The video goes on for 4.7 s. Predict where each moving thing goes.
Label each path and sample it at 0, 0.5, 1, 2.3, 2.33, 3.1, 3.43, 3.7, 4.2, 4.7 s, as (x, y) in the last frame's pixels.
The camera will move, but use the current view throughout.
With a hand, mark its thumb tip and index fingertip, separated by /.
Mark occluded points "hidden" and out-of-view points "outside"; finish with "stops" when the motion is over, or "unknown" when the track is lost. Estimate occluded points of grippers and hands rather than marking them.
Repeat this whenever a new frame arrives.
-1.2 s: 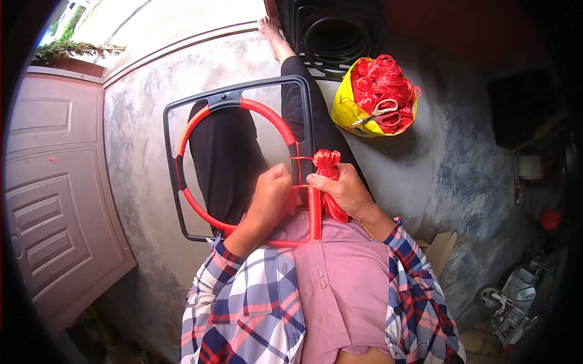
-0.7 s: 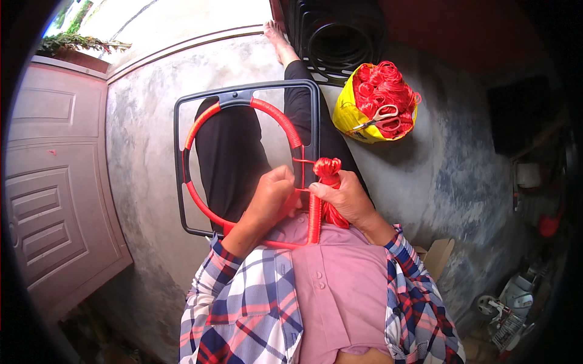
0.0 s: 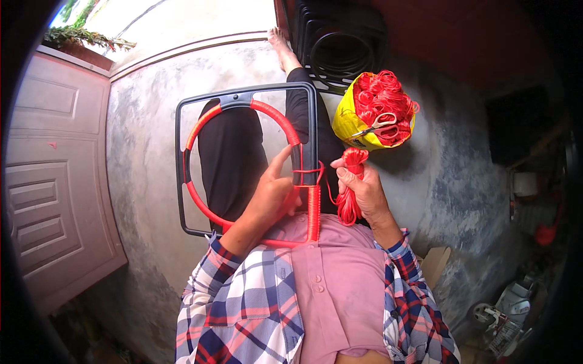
bundle of red cord: (351, 186) (337, 191) (339, 192) (393, 225) (392, 227) (301, 151) (310, 143) (307, 139) (283, 137) (298, 163)
left hand: (290, 189)/(292, 152) (290, 189)/(299, 159) (290, 187)/(299, 178) (288, 181)/(292, 176) (288, 181)/(292, 176) (289, 183)/(277, 142) (289, 182)/(286, 146) (290, 185)/(299, 160) (291, 185)/(308, 162) (289, 186)/(308, 181)
right hand: (338, 171)/(334, 170) (323, 185)/(321, 175) (330, 184)/(326, 186) (386, 214)/(389, 219) (385, 217)/(388, 221) (304, 157)/(298, 151) (294, 161)/(286, 153) (319, 154)/(327, 134) (303, 191)/(305, 165) (331, 169)/(324, 161)

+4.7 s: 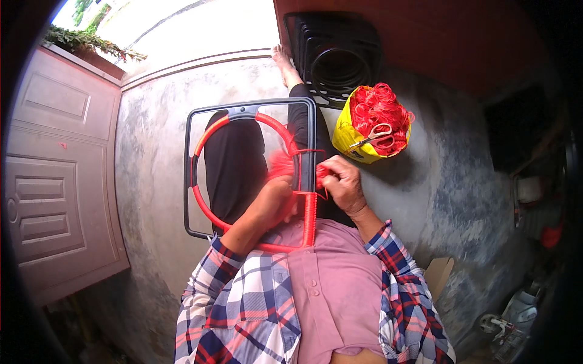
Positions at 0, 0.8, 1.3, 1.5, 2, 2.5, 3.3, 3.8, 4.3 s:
bundle of red cord: (296, 171) (367, 191) (351, 194) (344, 199) (371, 218) (370, 222) (334, 215) (288, 172) (344, 181)
left hand: (287, 192)/(305, 188) (288, 189)/(299, 169) (289, 189)/(299, 182) (288, 189)/(297, 185) (288, 190)/(291, 189) (289, 182)/(297, 188) (283, 168)/(299, 174) (271, 165)/(275, 170) (267, 167)/(276, 166)
right hand: (328, 176)/(321, 169) (385, 158)/(362, 162) (337, 180)/(339, 180) (328, 190)/(334, 191) (363, 208)/(370, 200) (366, 211)/(372, 204) (331, 222)/(324, 207) (319, 170)/(321, 144) (353, 178)/(359, 172)

